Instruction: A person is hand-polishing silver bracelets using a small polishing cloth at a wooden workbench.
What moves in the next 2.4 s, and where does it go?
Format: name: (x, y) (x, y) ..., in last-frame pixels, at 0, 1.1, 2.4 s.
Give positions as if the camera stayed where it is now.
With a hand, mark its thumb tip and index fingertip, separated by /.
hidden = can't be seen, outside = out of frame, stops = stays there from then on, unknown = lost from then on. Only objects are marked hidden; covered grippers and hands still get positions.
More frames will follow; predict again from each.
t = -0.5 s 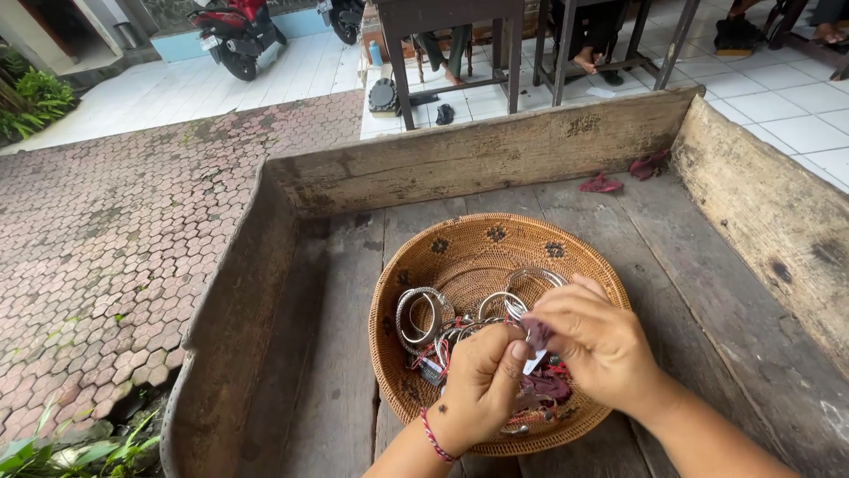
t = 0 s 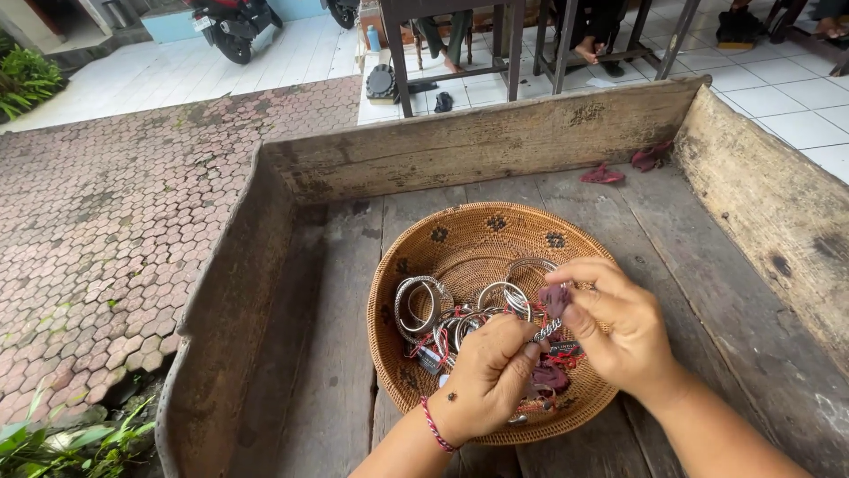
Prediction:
small maroon polishing cloth: (554, 300) (536, 331) (536, 334)
patterned silver bracelet: (545, 331) (528, 351) hidden
left hand: (537, 345)/(538, 356) (532, 346)/(528, 362) (524, 341)/(515, 362)
right hand: (565, 308)/(549, 301) (542, 350)/(538, 342) (546, 342)/(545, 344)

